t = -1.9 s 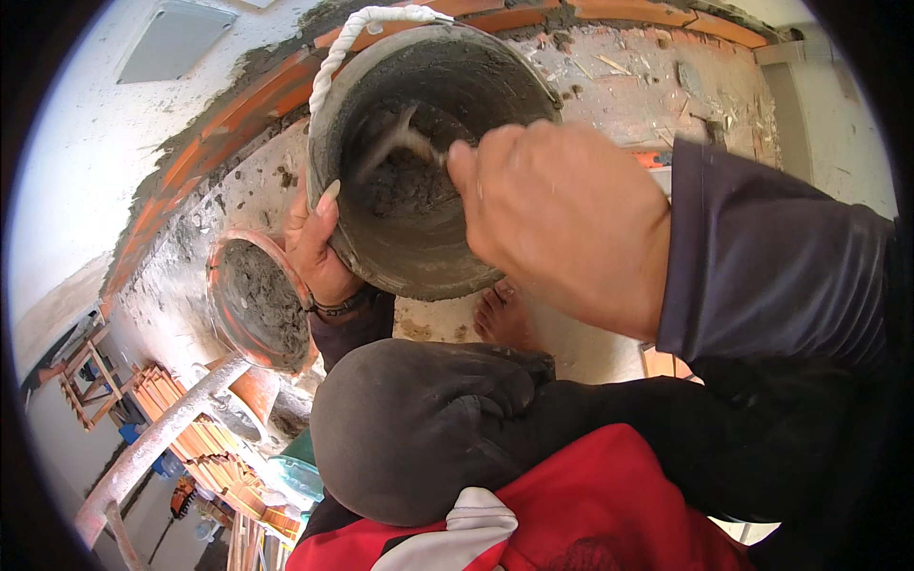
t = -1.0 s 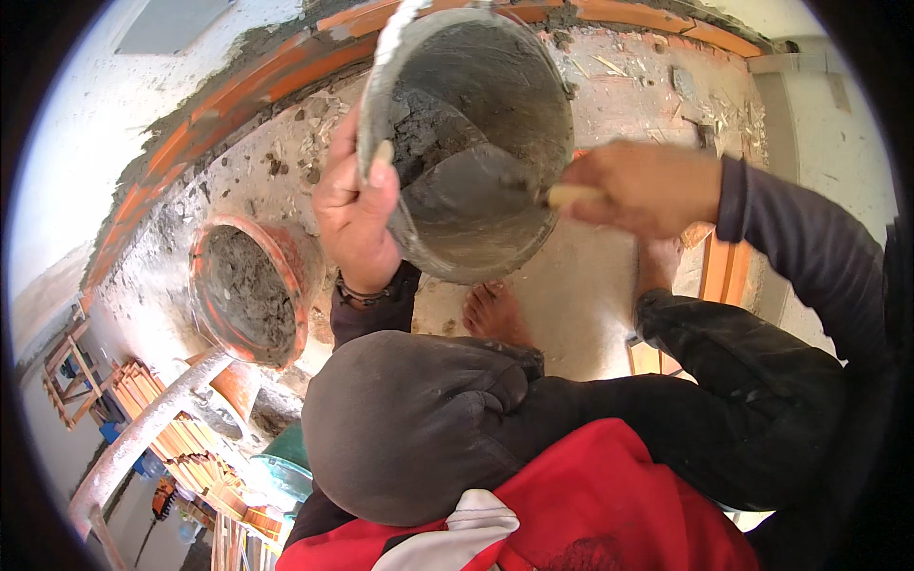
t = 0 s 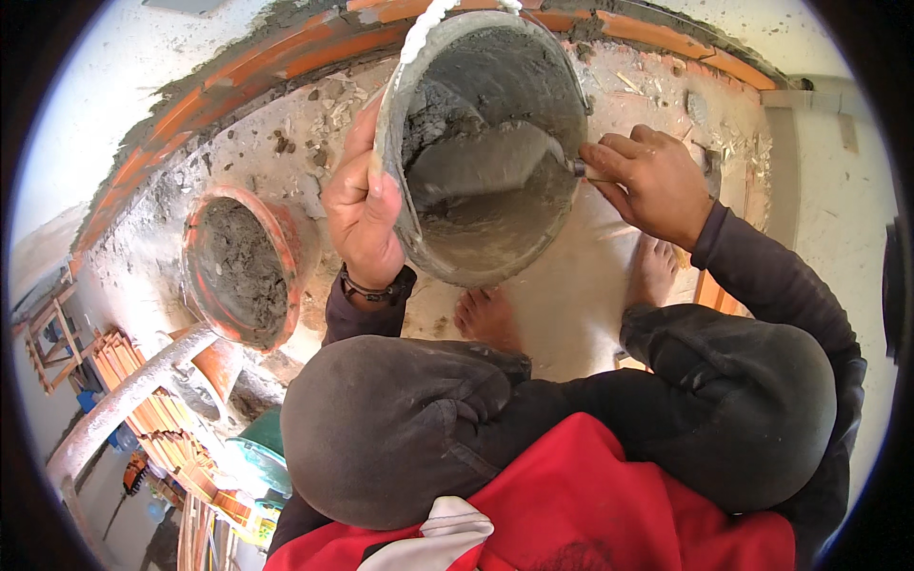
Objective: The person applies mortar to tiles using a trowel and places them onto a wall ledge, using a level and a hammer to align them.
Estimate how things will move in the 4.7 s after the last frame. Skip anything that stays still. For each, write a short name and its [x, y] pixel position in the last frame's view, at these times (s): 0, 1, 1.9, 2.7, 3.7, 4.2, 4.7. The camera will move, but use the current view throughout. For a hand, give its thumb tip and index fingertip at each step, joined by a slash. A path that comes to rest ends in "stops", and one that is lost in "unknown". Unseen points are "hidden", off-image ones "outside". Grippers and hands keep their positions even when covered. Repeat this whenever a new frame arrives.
grey mortar bucket with white handle: [483, 147] [526, 147] [452, 132] [459, 130] [477, 129] [484, 136] [478, 119]
trowel with wooden handle: [503, 157] [535, 187] [741, 134] [745, 71] [619, 101] [483, 86] [479, 87]
left hand: [371, 176]/[371, 110] [441, 152]/[466, 139] [302, 160]/[352, 119] [317, 160]/[356, 115] [339, 138]/[360, 89] [351, 136]/[374, 86] [382, 128]/[389, 107]
right hand: [597, 185]/[595, 153] [591, 204]/[611, 195] [746, 200]/[735, 206] [708, 45]/[702, 45] [721, 204]/[691, 175] [590, 142]/[566, 118] [574, 136]/[544, 89]

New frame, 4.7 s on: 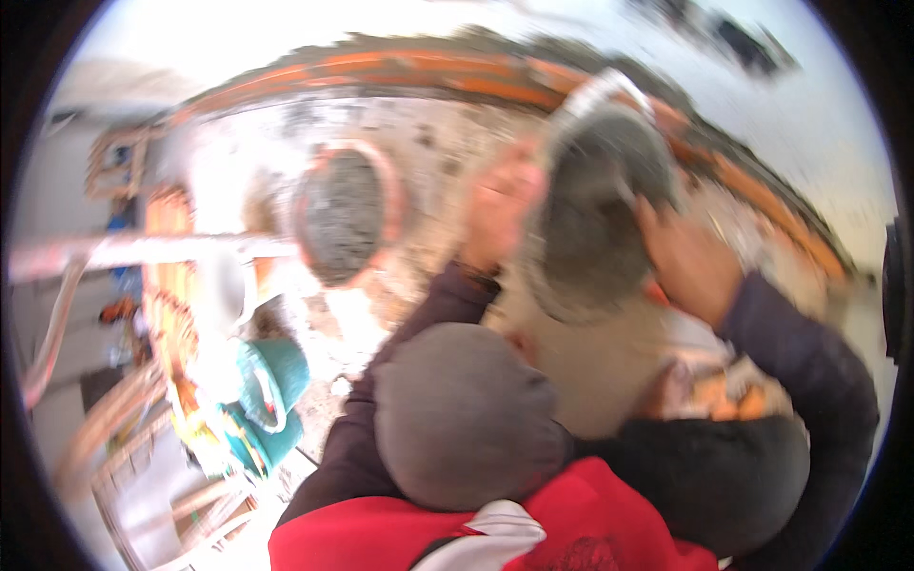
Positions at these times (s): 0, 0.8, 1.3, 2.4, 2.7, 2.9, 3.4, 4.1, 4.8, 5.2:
grey mortar bucket with white handle: [597, 211] [614, 223] [628, 236] [573, 207] [548, 195] [565, 201] [570, 201] [573, 202] [578, 204] [585, 209]
trowel with wooden handle: [607, 186] [619, 243] [642, 215] [753, 306] [806, 341] [821, 316] [834, 285] [818, 269] [794, 315] [684, 231]
left hand: [528, 179]/[539, 167] [548, 189]/[571, 203] [571, 199]/[584, 216] [469, 168]/[508, 151] [436, 156]/[482, 149] [455, 158]/[505, 153] [463, 154]/[517, 153] [465, 155]/[518, 151] [472, 166]/[509, 149] [504, 176]/[520, 156]
right hand: [657, 258]/[652, 212] [671, 311]/[666, 282] [692, 256]/[701, 246] [740, 391]/[733, 373] [771, 380]/[765, 372] [800, 315]/[794, 311] [818, 249]/[813, 249] [800, 258]/[796, 261] [763, 380]/[765, 364] [709, 327]/[709, 300]

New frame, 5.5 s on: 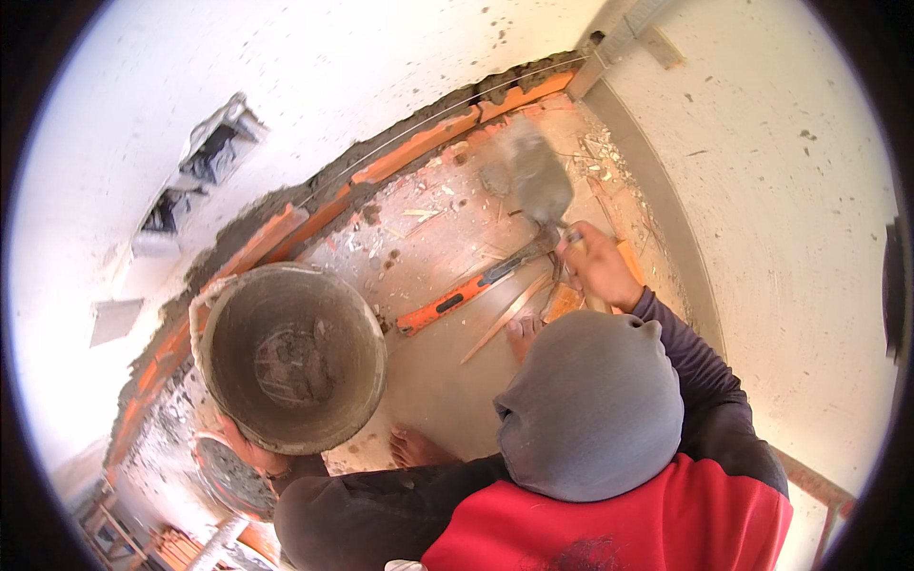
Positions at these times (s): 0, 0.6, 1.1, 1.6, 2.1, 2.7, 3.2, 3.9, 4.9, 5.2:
grey mortar bucket with white handle: [291, 358] [282, 358] [275, 363] [267, 365] stops
trowel with wooden handle: [543, 188] [531, 122] [528, 104] [534, 91] [536, 98] [537, 98] [532, 91] [535, 88] [474, 120] [467, 123]
left hand: [224, 421]/[225, 394] [206, 408]/[224, 374] [200, 410]/[216, 379] [194, 412]/[208, 387] [190, 407]/[205, 385] [189, 414]/[203, 393] [189, 414]/[202, 391] [190, 410]/[205, 385] stops
right hand: [563, 243]/[567, 243] [546, 144]/[534, 159] [537, 132]/[524, 140] [540, 113]/[527, 120] [541, 123]/[527, 131] [543, 117]/[529, 126] [537, 111]/[525, 119] [542, 110]/[530, 117] [481, 149]/[468, 164] [476, 150]/[461, 164]

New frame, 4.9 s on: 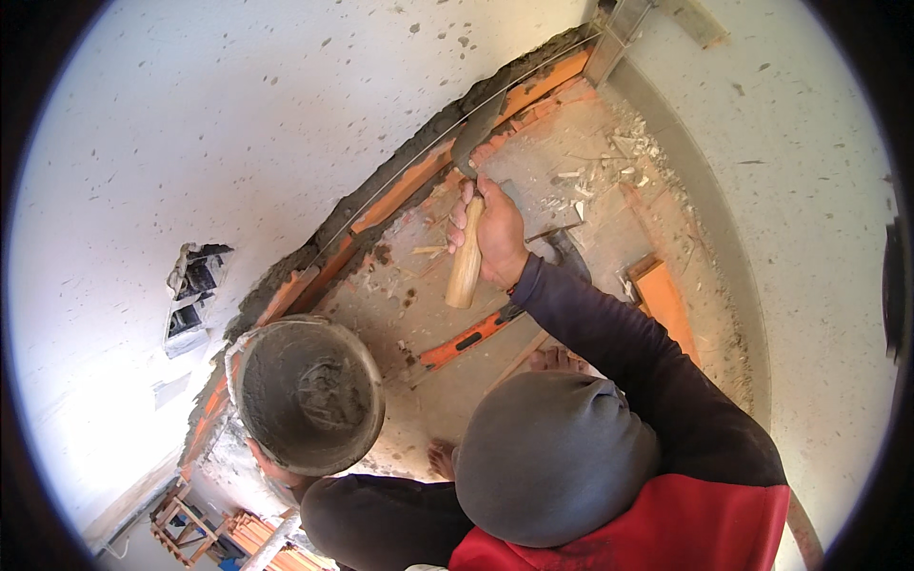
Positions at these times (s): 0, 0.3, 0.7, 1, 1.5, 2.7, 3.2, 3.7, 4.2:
grey mortar bucket with white handle: [308, 395] [309, 394] [310, 395] [309, 397] [308, 394] [330, 414] [333, 396] [330, 391] [330, 388]
trowel with wooden handle: [468, 143] [461, 148] [459, 159] [449, 157] [452, 146] [343, 374] [380, 403] [568, 143] [608, 126]
left hand: [247, 442]/[257, 416] [249, 443]/[259, 416] [249, 442]/[259, 413] [250, 442]/[259, 414] [249, 443]/[259, 416] [284, 427]/[290, 405] [281, 432]/[277, 406] [274, 447]/[273, 420] [273, 446]/[272, 421]
right hand: [483, 175]/[468, 197] [478, 178]/[461, 199] [478, 191]/[464, 215] [464, 177]/[448, 198] [469, 166]/[451, 187] [380, 371]/[383, 362] [431, 388]/[426, 368] [640, 149]/[650, 151] [637, 178]/[642, 176]

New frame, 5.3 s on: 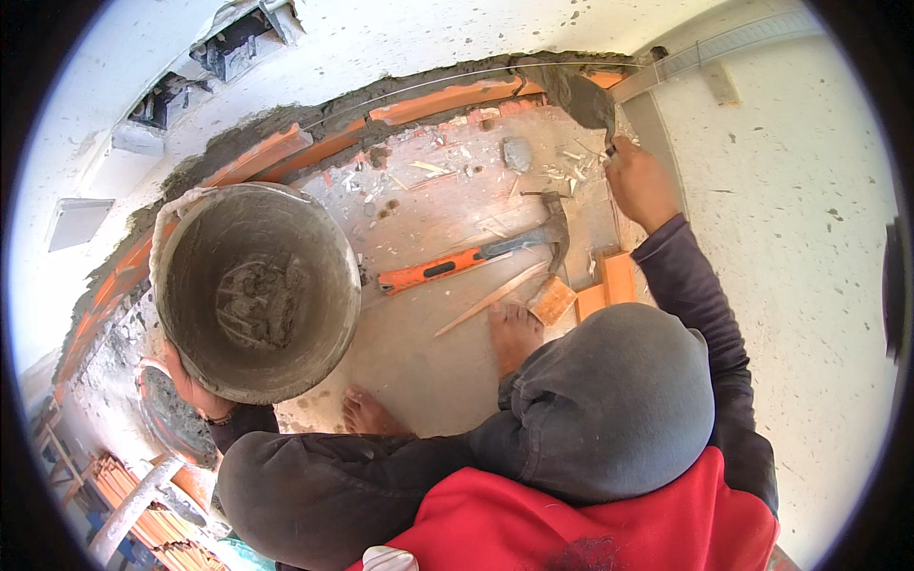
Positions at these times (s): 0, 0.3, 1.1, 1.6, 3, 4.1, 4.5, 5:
grey mortar bucket with white handle: [258, 291] [255, 292] [264, 298] [279, 302] [262, 296] [255, 298] stops
trowel with wooden handle: [588, 103] [597, 85] [406, 199] [312, 283] [589, 126] [599, 186] [579, 120] [566, 111]
left hand: [170, 354]/[173, 321] [167, 353]/[171, 320] [172, 334]/[184, 285] [206, 309]/[220, 278] [168, 358]/[175, 323] [162, 361]/[168, 325] stops
right hand: [610, 162]/[616, 146] [624, 138]/[625, 119] [503, 228]/[491, 201] [356, 260]/[359, 253] [642, 127]/[638, 114] [657, 198]/[660, 191] [630, 123]/[630, 112] [617, 116]/[617, 101]

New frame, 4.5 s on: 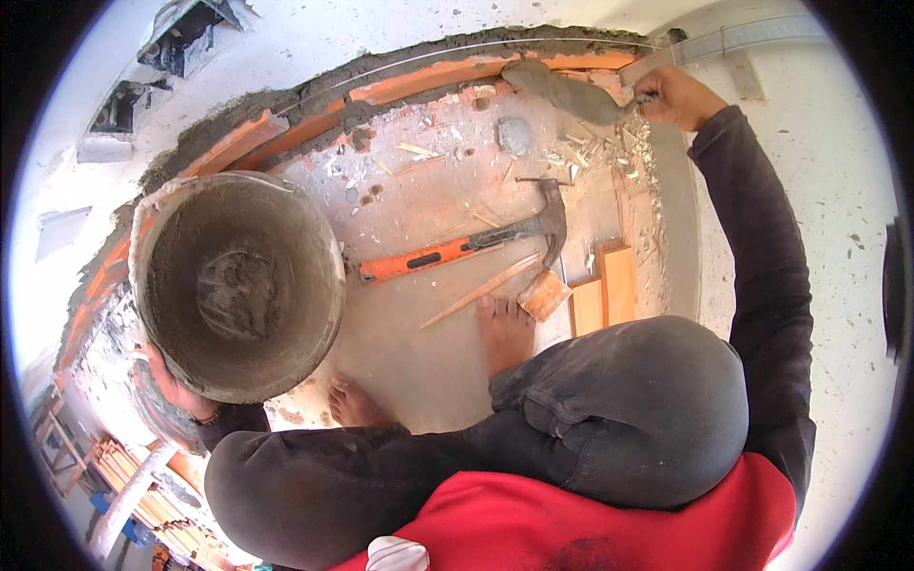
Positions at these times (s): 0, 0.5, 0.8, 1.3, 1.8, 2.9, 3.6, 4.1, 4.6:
grey mortar bucket with white handle: [240, 287] [234, 287] [233, 287] [232, 286] [226, 283] [201, 310] [214, 304] [236, 289] [234, 288]
trowel with wooden handle: [588, 101] [575, 91] [571, 109] [568, 121] [544, 93] [536, 118] [397, 222] [388, 248] [303, 244]
left hand: [152, 353]/[156, 317] [146, 351]/[155, 316] [145, 348]/[159, 314] [147, 349]/[160, 312] [141, 339]/[158, 300] [147, 364]/[156, 343] [140, 366]/[158, 329] [154, 348]/[166, 314] [158, 344]/[166, 312]
right hand: [645, 110]/[646, 98] [632, 100]/[632, 84] [635, 139]/[637, 125] [630, 145]/[637, 138] [564, 135]/[578, 144] [538, 140]/[527, 155] [464, 247]/[465, 261] [464, 257]/[478, 231] [398, 241]/[370, 227]

